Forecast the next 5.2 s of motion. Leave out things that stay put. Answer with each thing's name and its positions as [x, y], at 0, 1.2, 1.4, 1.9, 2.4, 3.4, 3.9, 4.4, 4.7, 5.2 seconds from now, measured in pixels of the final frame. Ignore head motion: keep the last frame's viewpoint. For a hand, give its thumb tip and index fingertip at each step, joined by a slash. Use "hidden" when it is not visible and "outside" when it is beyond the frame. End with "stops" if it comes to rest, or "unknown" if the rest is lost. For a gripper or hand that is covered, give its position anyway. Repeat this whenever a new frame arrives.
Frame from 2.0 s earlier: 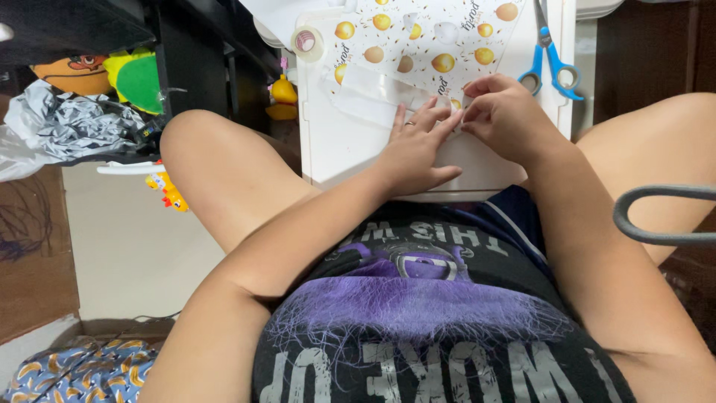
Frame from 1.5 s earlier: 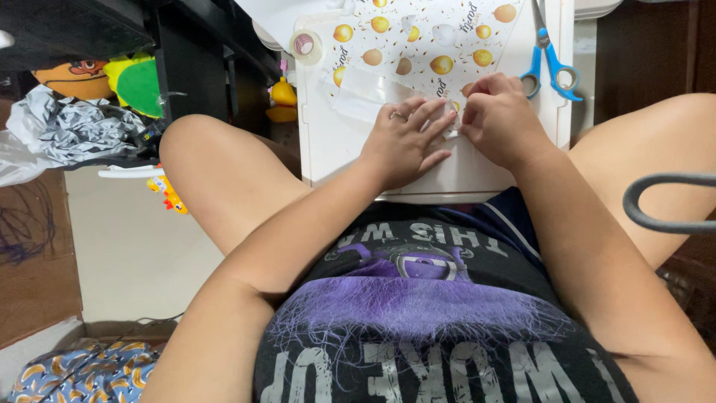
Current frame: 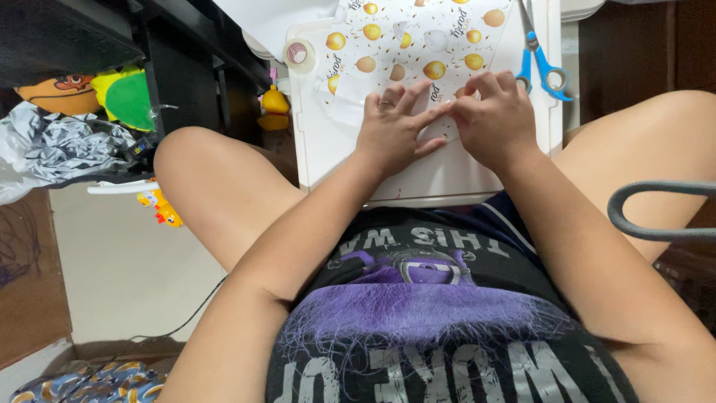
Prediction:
left hand: [443, 144]/[449, 104] [440, 146]/[444, 108] [440, 145]/[444, 107] [437, 148]/[444, 103] [435, 148]/[444, 103] [428, 154]/[445, 105] [430, 154]/[445, 106] [429, 153]/[443, 107] stops
right hand: [457, 112]/[458, 112] [464, 131]/[463, 135] [466, 136]/[467, 140] [444, 142]/[452, 142] [459, 134]/[470, 135] [451, 144]/[459, 141] [443, 149]/[451, 142] [437, 151]/[445, 143] [440, 149]/[449, 141] [440, 149]/[451, 141]

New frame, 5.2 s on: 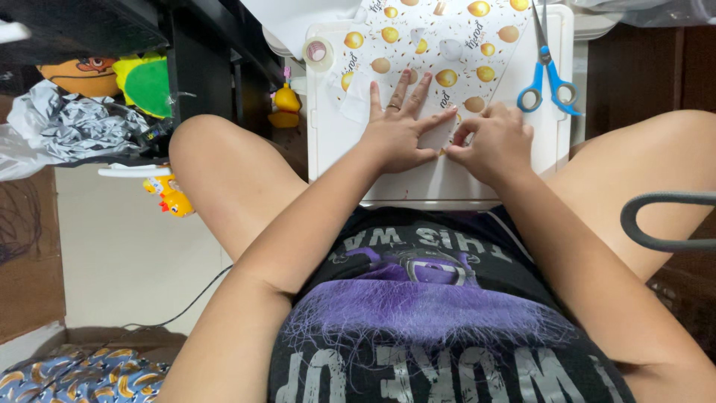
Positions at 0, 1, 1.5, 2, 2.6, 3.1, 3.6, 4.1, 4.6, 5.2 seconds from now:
left hand: [435, 158]/[456, 112] [445, 154]/[458, 120] [442, 148]/[455, 118] [443, 152]/[453, 114] [453, 140]/[462, 104] [354, 139]/[362, 110] [362, 134]/[364, 101] [378, 133]/[378, 114] [373, 115]/[374, 113] [371, 91]/[375, 73]
right hand: [451, 153]/[462, 145] [463, 132]/[464, 127] [467, 137]/[470, 138] [462, 128]/[463, 130] [469, 134]/[469, 128] [488, 126]/[478, 121] [468, 135]/[471, 125] [462, 139]/[471, 127] [478, 123]/[481, 130] [500, 102]/[499, 87]

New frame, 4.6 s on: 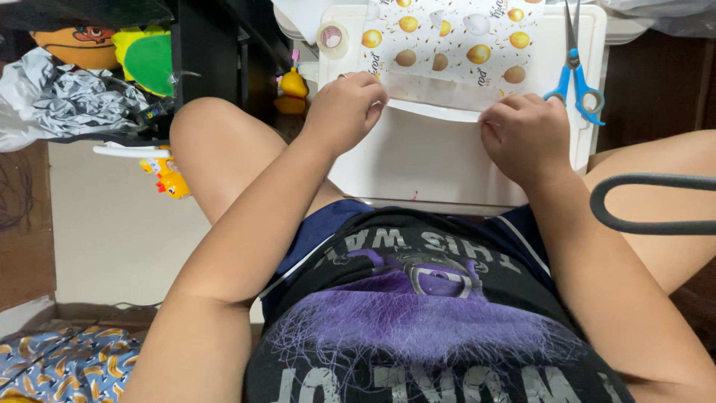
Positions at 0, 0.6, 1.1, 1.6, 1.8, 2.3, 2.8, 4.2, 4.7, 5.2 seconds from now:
left hand: [379, 105]/[381, 103] [379, 80]/[384, 61] [379, 87]/[385, 71] [383, 90]/[385, 74] [386, 86]/[386, 75] [401, 100]/[401, 51] [394, 99]/[395, 60] [425, 102]/[419, 100] [405, 94]/[409, 85] [374, 98]/[391, 83]
right hand: [487, 122]/[490, 129] [512, 102]/[512, 85] [508, 106]/[508, 86] [503, 106]/[502, 88] [492, 115]/[492, 100] [498, 111]/[498, 93] [496, 112]/[498, 91] [457, 103]/[463, 104] stops

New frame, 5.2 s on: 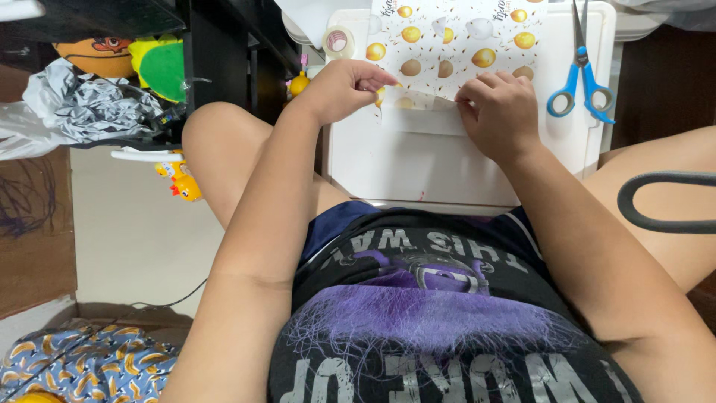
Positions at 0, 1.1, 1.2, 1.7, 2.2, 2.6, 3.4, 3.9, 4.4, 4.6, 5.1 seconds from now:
balloon-print wrapping paper: [450, 52] [461, 49] [464, 49] [461, 53] [464, 51] [463, 53] stops
left hand: [376, 99]/[393, 84] [366, 89]/[370, 90] [366, 88]/[369, 85] [403, 104]/[405, 98] [409, 104]/[409, 101] [400, 109]/[403, 109] [388, 108]/[395, 107] [388, 108]/[393, 110] [427, 169]/[430, 118] [441, 176]/[427, 114] [426, 174]/[406, 112]
right hand: [462, 100]/[464, 104] [472, 98]/[474, 103] [474, 98]/[476, 102] [470, 104]/[468, 105] [441, 100]/[439, 99] [441, 106]/[445, 110] [446, 113]/[443, 116] [447, 117]/[442, 117] stops

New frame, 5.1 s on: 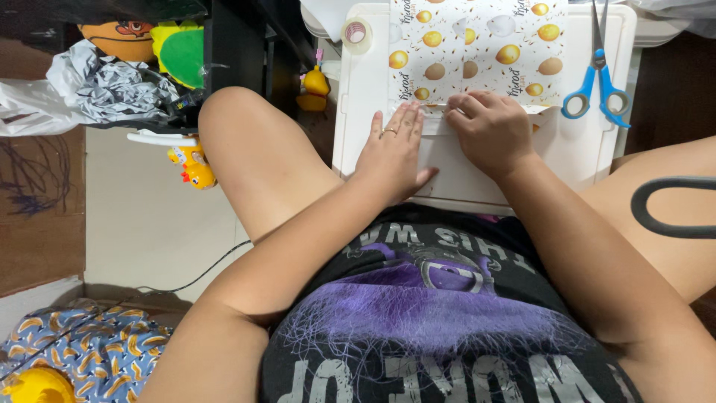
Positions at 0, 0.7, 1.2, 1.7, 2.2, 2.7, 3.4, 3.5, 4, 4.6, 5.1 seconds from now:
balloon-print wrapping paper: [474, 53] [471, 54] [472, 54] [472, 56] [468, 51] [468, 52] [457, 48] stops
left hand: [435, 173]/[418, 108] [451, 160]/[438, 102] [443, 163]/[420, 109] [437, 161]/[419, 104] [458, 165]/[453, 107] [456, 168]/[453, 107] [466, 175]/[462, 108] [468, 176]/[466, 109] [468, 178]/[471, 111] [473, 169]/[470, 105] [470, 167]/[466, 102]
right hand: [456, 116]/[453, 120] [460, 137]/[449, 115] [453, 159]/[450, 121] [451, 162]/[465, 109] [457, 152]/[466, 105] [453, 149]/[466, 106] [472, 165]/[509, 117] [472, 165]/[510, 116] [529, 110]/[526, 93] [530, 102]/[528, 98] [532, 102]/[528, 104]

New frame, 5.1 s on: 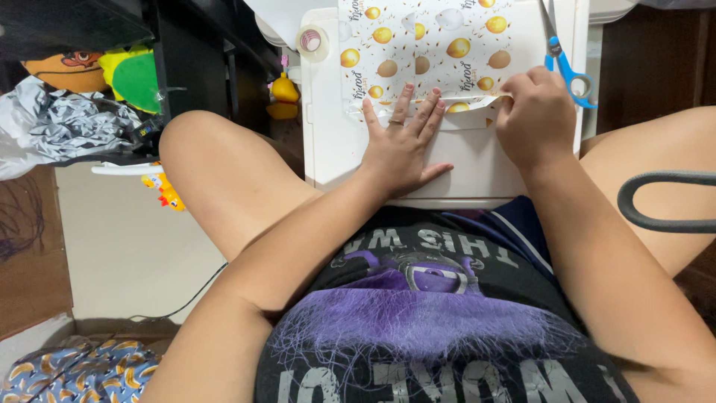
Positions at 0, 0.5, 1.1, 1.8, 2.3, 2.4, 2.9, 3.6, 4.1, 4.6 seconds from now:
left hand: [451, 166]/[441, 102] [448, 165]/[441, 102] [445, 163]/[440, 102] [441, 163]/[438, 102] [426, 168]/[410, 103] [417, 168]/[398, 103] [412, 163]/[386, 102] [441, 176]/[431, 113] [427, 166]/[413, 106] [412, 157]/[387, 104]
right hand: [504, 97]/[502, 99] [435, 170]/[461, 113] [438, 163]/[465, 108] [431, 153]/[451, 102] [440, 148]/[478, 95] [442, 147]/[482, 94] [445, 157]/[483, 103] [443, 158]/[481, 106] [448, 144]/[485, 105] [432, 149]/[453, 102]

